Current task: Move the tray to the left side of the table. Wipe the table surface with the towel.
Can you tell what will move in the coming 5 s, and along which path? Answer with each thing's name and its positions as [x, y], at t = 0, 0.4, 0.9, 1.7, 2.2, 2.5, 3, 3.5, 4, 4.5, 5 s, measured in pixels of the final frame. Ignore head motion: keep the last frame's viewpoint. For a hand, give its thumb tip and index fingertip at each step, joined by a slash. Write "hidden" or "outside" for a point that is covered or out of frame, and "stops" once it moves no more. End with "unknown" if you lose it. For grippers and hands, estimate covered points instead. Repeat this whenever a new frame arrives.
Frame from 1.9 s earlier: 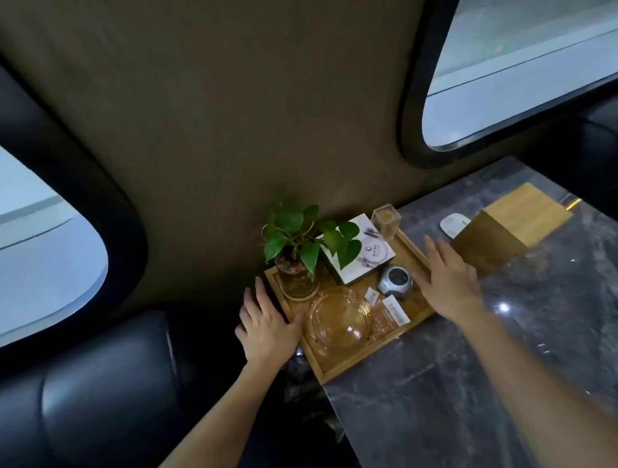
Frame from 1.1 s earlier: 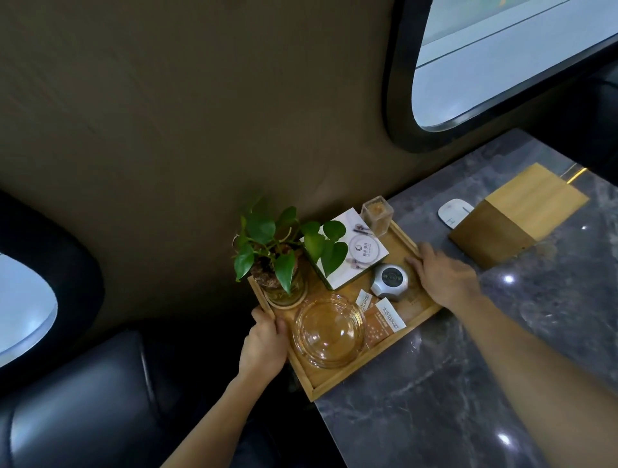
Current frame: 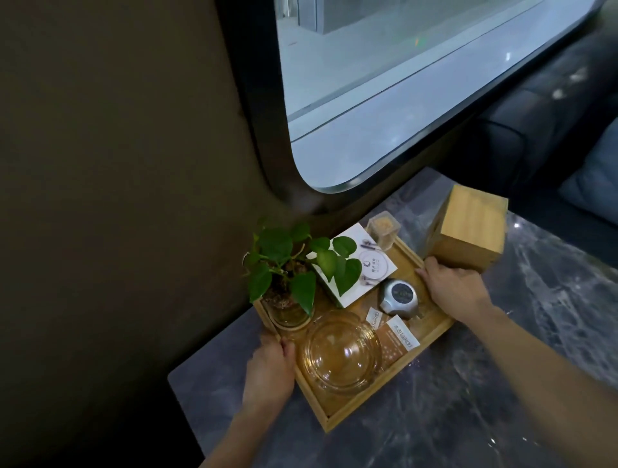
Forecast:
wooden tray with plant and small items: [353, 323] [371, 295] [375, 293] [378, 279] stops
wooden tissue box: [467, 231] [486, 210] [489, 207] [477, 214] stops
left hand: [285, 335]/[281, 339] [313, 305]/[312, 316] [321, 302]/[316, 310] [373, 330]/[361, 323] outside/[522, 420] outside outside outside outside outside unknown
right hand: [421, 271]/[438, 276] [429, 242]/[442, 243] [436, 245]/[448, 244] [470, 334]/[485, 302] outside outside outside outside outside outside unknown

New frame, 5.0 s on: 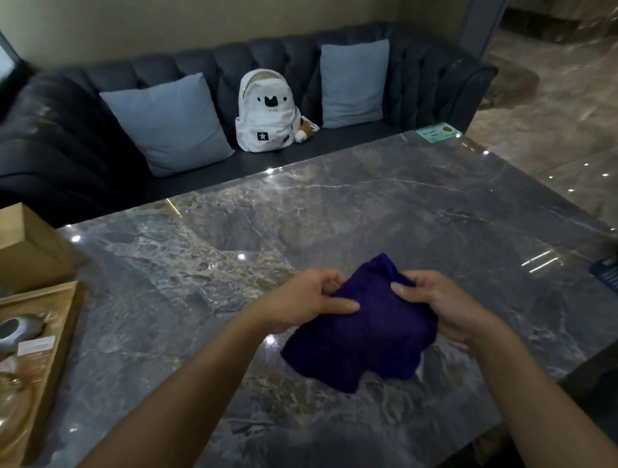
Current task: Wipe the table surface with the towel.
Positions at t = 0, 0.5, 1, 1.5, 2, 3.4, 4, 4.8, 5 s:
purple towel: [365, 328] [351, 360] [361, 352] [363, 347] [356, 343] [174, 335] [157, 418] [168, 321] [171, 343]
left hand: [357, 303]/[359, 294] [332, 302]/[334, 296] [316, 322]/[314, 319] [217, 338]/[218, 338] outside outside outside/[33, 460] outside outside
right hand: [384, 285]/[375, 288] [355, 297]/[364, 285] [287, 361]/[330, 338] [313, 335]/[327, 302] [308, 335]/[324, 304] [125, 354]/[113, 342] [151, 426]/[159, 415] [151, 356]/[151, 342] [134, 322]/[164, 294]

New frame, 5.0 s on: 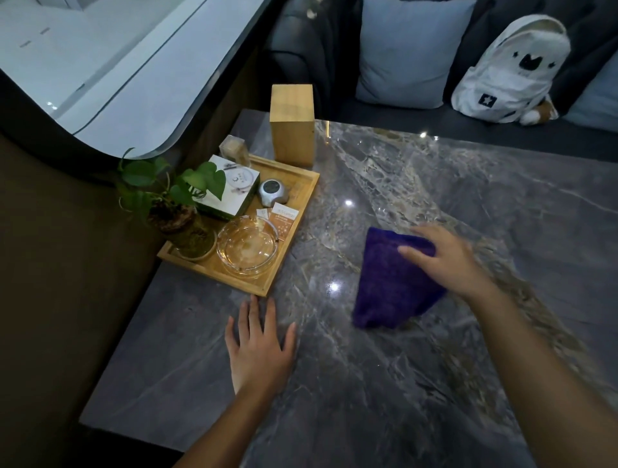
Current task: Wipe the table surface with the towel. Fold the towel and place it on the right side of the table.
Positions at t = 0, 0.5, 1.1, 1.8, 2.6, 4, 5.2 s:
purple towel: [398, 277] [409, 257] [400, 328] [486, 354] [483, 355] [399, 356] [389, 276]
left hand: [290, 322]/[268, 308] [290, 326]/[267, 306] [292, 325]/[268, 298] [291, 324]/[265, 299] [445, 380]/[420, 367] [348, 297]/[348, 294] [345, 294]/[349, 290]
right hand: [392, 245]/[403, 229] [367, 233]/[409, 232] [369, 342]/[380, 302] [444, 344]/[466, 311] [461, 310]/[423, 293] [424, 305]/[434, 307] [433, 312]/[428, 296]

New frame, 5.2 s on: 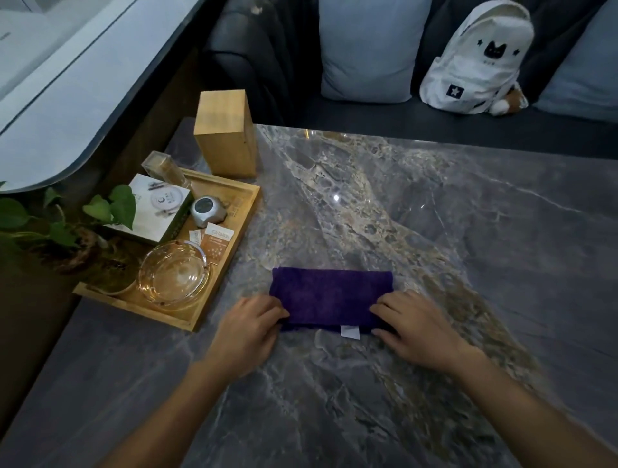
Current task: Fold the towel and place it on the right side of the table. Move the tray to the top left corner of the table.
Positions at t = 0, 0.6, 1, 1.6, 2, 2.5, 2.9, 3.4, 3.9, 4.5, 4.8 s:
wooden tray with plant and small items: [174, 245] [174, 245] [174, 245] [174, 245] [174, 245] [174, 245] [174, 245] [174, 245] [174, 245] [188, 252] [195, 255]
purple towel: [331, 299] [333, 299] [333, 303] [427, 346] [514, 408] [515, 408] [527, 415] [506, 415] [506, 415] hidden hidden
left hand: [280, 324]/[286, 318] [299, 290]/[274, 247] [287, 287]/[286, 282] [389, 285]/[398, 279] [496, 320]/[504, 320] [504, 320]/[513, 323] [509, 331]/[518, 293] [375, 280]/[361, 239] [178, 265]/[160, 247] [117, 294]/[114, 306] [137, 289]/[125, 298]
right hand: [378, 336]/[374, 318] [355, 291]/[365, 250] [366, 300]/[374, 291] [451, 375]/[476, 375] [532, 450]/[561, 465] [547, 441]/[555, 449] [553, 431]/[569, 445] [450, 316]/[481, 279] [281, 254]/[295, 211] [213, 205]/[220, 181] [221, 190]/[228, 177]

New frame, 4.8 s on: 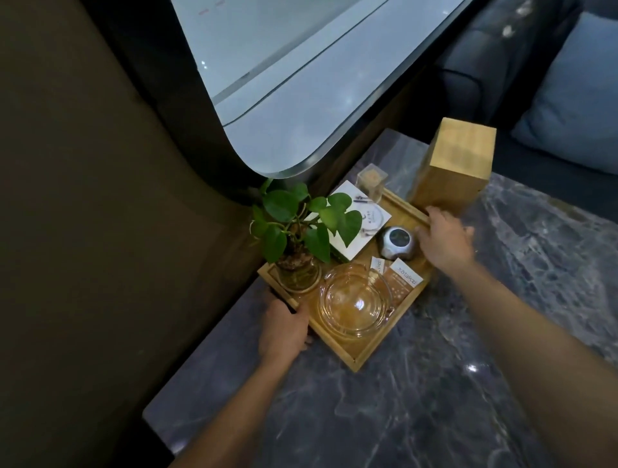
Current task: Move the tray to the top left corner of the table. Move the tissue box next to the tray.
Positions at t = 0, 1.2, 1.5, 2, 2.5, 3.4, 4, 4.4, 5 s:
wooden tray with plant and small items: [351, 272] [300, 337] [267, 386] [248, 406] [236, 413] [326, 331] stops
left hand: [310, 295]/[293, 295] [230, 382]/[224, 384] [199, 434]/[187, 442] [183, 450]/[169, 440] [171, 439]/[160, 422] [159, 443]/[154, 463] [352, 315]/[330, 282] [423, 174]/[402, 143] [458, 163]/[445, 158]
right hand: [418, 226]/[426, 212] [364, 252]/[373, 256] [335, 279]/[344, 283] [323, 296]/[332, 300] [323, 297]/[334, 303] [332, 304]/[338, 285] [423, 270]/[433, 250] [491, 182]/[504, 168] [469, 152]/[496, 144]

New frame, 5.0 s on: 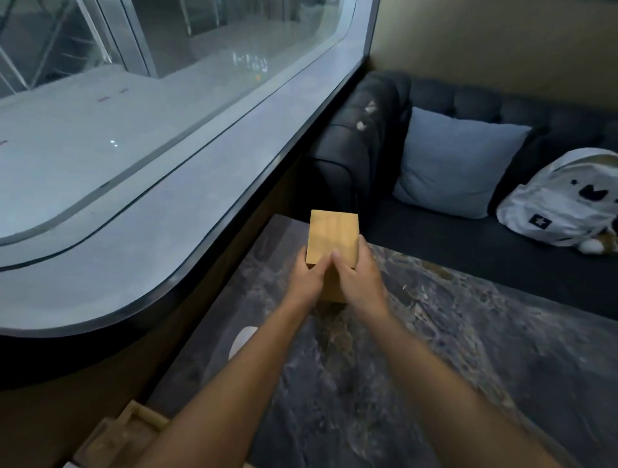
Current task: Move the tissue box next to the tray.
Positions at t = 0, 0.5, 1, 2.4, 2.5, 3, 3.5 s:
wooden tissue box: [332, 251] [332, 257] [315, 305] [248, 366] [244, 367] [204, 363] [205, 361]
left hand: [331, 253]/[323, 246] [351, 280]/[322, 238] [273, 299]/[244, 287] [201, 372]/[197, 359] [204, 376]/[177, 352] [224, 405]/[201, 379] [228, 418]/[205, 380]
right hand: [335, 245]/[359, 231] [321, 260]/[368, 248] [336, 310]/[344, 306] [256, 376]/[286, 337] [258, 371]/[280, 333] [229, 375]/[238, 340] [222, 372]/[236, 338]

